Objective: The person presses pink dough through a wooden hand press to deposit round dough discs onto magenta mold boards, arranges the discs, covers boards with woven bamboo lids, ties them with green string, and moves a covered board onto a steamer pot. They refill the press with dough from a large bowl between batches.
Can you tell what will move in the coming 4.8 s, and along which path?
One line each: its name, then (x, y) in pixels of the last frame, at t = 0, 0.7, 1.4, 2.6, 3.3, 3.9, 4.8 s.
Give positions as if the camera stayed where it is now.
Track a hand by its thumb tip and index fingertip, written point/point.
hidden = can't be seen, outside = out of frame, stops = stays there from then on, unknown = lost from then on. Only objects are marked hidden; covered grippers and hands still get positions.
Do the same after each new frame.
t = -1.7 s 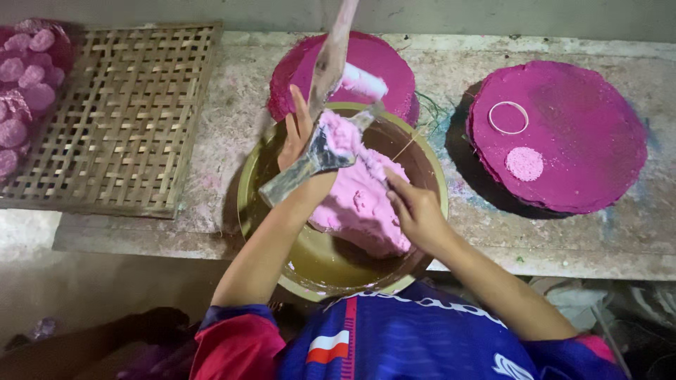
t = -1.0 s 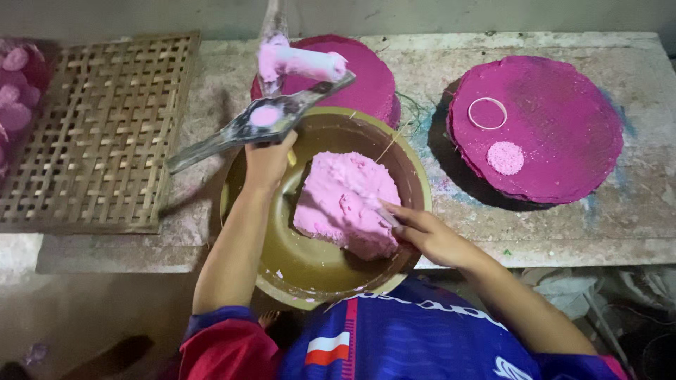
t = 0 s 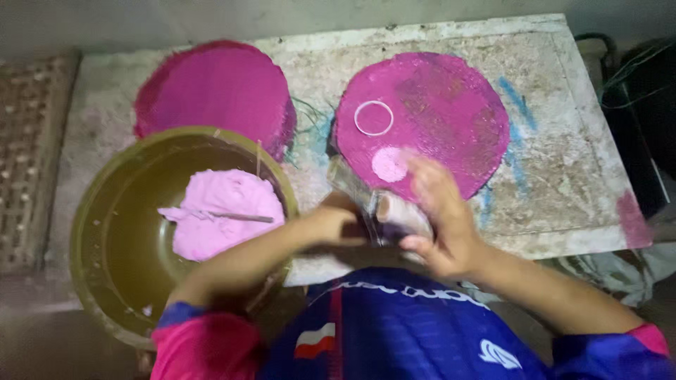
wooden dough press with brass nozzle: (386, 214) (512, 154) (516, 165) (390, 150) (389, 144) (397, 145) (492, 134)
white plastic ring: (373, 118) (373, 118) (387, 164) stops
left hand: (385, 243)/(399, 217) (341, 156)/(318, 137) (386, 192)/(390, 185) (313, 121)/(322, 123) (317, 109)/(327, 115) (325, 110)/(336, 112) (392, 195)/(376, 141)
right hand: (412, 243)/(418, 181) (526, 213)/(486, 183) (523, 217)/(488, 192) (424, 156)/(442, 184) (417, 153)/(424, 157) (427, 149)/(440, 169) (531, 161)/(483, 158)

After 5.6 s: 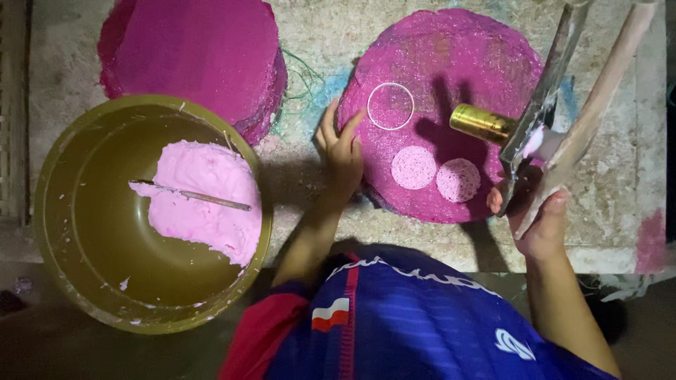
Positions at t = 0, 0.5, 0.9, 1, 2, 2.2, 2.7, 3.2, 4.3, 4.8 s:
wooden dough press with brass nozzle: (539, 142) (543, 153) (535, 161) (527, 161) (390, 112) (401, 119) (387, 110) (402, 105) (495, 89) (515, 122)
white plastic ring: (391, 106) (263, 12) (368, 102) (377, 124) (388, 140) (388, 140) (388, 140) (388, 140) (382, 135) (398, 77)
left hand: (353, 137)/(356, 109) (293, 56)/(287, 50) (365, 127)/(366, 122) (373, 146)/(376, 141) (281, 63)/(314, 76) (301, 71)/(329, 86) (285, 55)/(314, 73) (307, 47)/(332, 64) (374, 161)/(364, 99) (422, 145)/(423, 45)
right hand: (570, 197)/(517, 173) (565, 207)/(522, 183) (558, 216)/(515, 183) (555, 215)/(509, 188) (430, 121)/(441, 142) (436, 126)/(450, 145) (421, 123)/(433, 130) (438, 110)/(446, 120) (520, 123)/(490, 141) (515, 179)/(491, 170)

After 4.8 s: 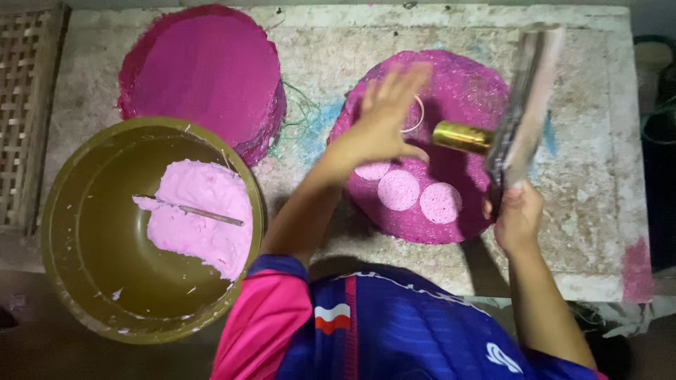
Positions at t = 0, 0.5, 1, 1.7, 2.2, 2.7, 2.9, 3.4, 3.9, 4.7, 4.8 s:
wooden dough press with brass nozzle: (512, 137) (379, 308) (134, 317) (83, 257) (73, 261) (111, 245) (133, 247) (127, 233) (119, 242) (93, 241) (90, 244)
thin dough knife: (192, 210) (192, 210) (192, 210) (182, 185) (240, 226) (192, 240) (158, 214) (116, 259) (101, 263) (49, 284) (41, 287)
left hand: (422, 159)/(421, 63) (382, 294)/(385, 280) (108, 342)/(118, 310) (111, 259)/(105, 255) (98, 254)/(97, 251) (138, 246)/(99, 225) (150, 250)/(116, 216) (150, 237)/(148, 217) (133, 236)/(87, 201) (131, 249)/(54, 209) (128, 251)/(43, 211)
right hand: (515, 192)/(491, 186) (433, 305)/(410, 248) (263, 292)/(262, 266) (211, 188)/(208, 181) (258, 228)/(266, 222) (226, 231)/(226, 224) (193, 211)/(184, 197) (172, 256)/(153, 239) (161, 260)/(154, 244) (80, 277)/(76, 260) (90, 284)/(73, 265)

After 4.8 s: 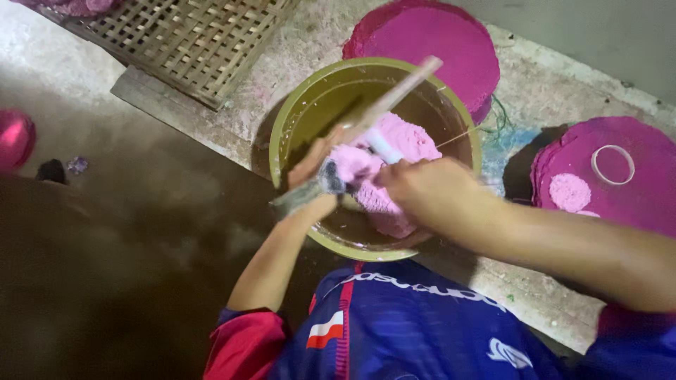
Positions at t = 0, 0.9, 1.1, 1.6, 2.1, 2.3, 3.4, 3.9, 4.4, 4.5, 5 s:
wooden dough press with brass nozzle: (340, 160) (326, 136) (324, 127) (337, 122) (330, 138) (286, 130) outside outside outside outside outside
thin dough knife: (375, 176) (376, 121) (364, 181) (374, 172) (432, 126) (409, 164) (447, 191) stops
white plastic ring: (613, 165) (613, 165) (613, 165) (613, 165) (613, 165) (613, 165) (613, 165) (613, 165) (599, 202) (592, 206) (600, 230)
round magenta mesh mold board: (615, 195) (615, 195) (615, 195) (615, 195) (615, 195) (615, 195) (615, 195) (607, 220) (665, 213) stops
left hand: (353, 181)/(338, 117) (341, 146)/(320, 115) (341, 138)/(314, 102) (348, 137)/(302, 80) (329, 137)/(301, 85) (319, 164)/(297, 134) (660, 328)/(657, 307) (548, 162)/(543, 160) (548, 235)/(553, 200) (552, 240)/(568, 220) (572, 241)/(590, 208)
right hand: (398, 193)/(384, 172) (402, 162)/(391, 137) (384, 194)/(372, 169) (394, 193)/(385, 170) (456, 151)/(444, 120) (429, 178)/(422, 142) outside outside outside outside outside/(657, 310)

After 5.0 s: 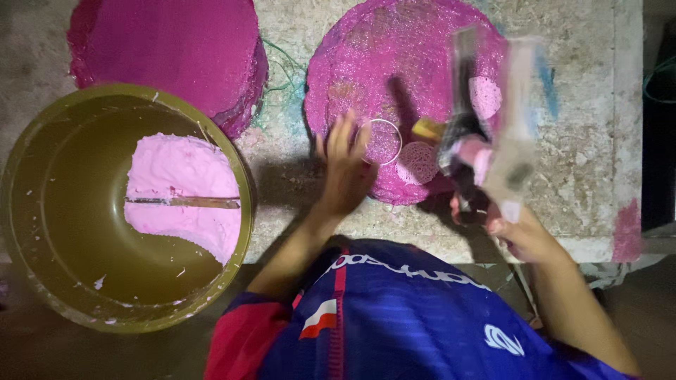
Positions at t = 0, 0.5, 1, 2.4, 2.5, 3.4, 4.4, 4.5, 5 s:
wooden dough press with brass nozzle: (484, 156) (424, 134) (398, 131) (380, 115) (397, 114) (470, 90) (374, 67) stops
white plastic ring: (379, 141) (374, 146) (374, 146) (374, 146) (374, 146) (360, 100) stops
left hand: (374, 158)/(369, 119) (332, 84)/(343, 63) (312, 77)/(315, 75) (286, 54)/(312, 55) (314, 85)/(322, 70) (370, 99)/(332, 44) (272, 20)/(296, 39) (260, 14)/(286, 33) (272, 25)/(293, 36)
right hand: (498, 223)/(457, 191) (472, 144)/(460, 176) (426, 140)/(454, 185) (421, 138)/(414, 132) (447, 150)/(428, 141) (512, 131)/(463, 142) (398, 74)/(423, 83) (390, 74)/(410, 78) (396, 71)/(419, 90)

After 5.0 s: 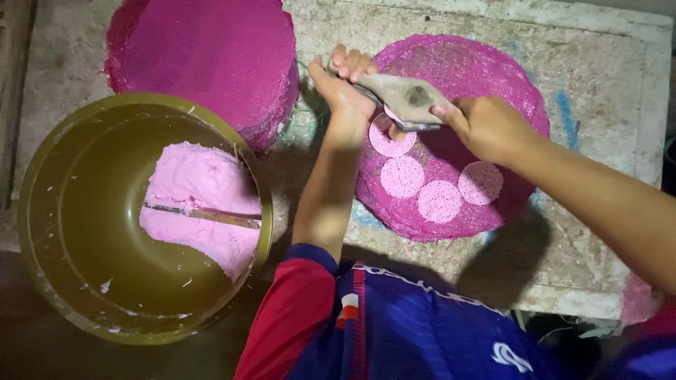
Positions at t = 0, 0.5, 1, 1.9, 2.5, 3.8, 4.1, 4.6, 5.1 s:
wooden dough press with brass nozzle: (407, 102) (403, 92) (444, 82) (568, 164) (487, 234) (117, 222) (98, 244) (106, 245) (123, 228)
thin dough knife: (203, 214) (203, 214) (203, 214) (203, 214) (203, 214) hidden (212, 158) (248, 206) (259, 206)
white plastic ring: (392, 134) (392, 134) (392, 134) (383, 130) (443, 119) (443, 119) (443, 119) (443, 119) hidden
left hand: (316, 52)/(335, 65) (313, 41)/(342, 50) (348, 118)/(356, 101) (372, 155)/(384, 94) (478, 267)/(539, 218) (135, 249)/(141, 236) (129, 240)/(112, 233) (134, 238)/(108, 230) (139, 221)/(114, 205)
right hand: (434, 111)/(453, 130) (436, 105)/(443, 112) (470, 109)/(460, 125) (577, 204)/(537, 190) (525, 277)/(537, 260) (198, 173)/(162, 156) (229, 172)/(223, 161) (255, 213)/(249, 211) (267, 207)/(252, 206)

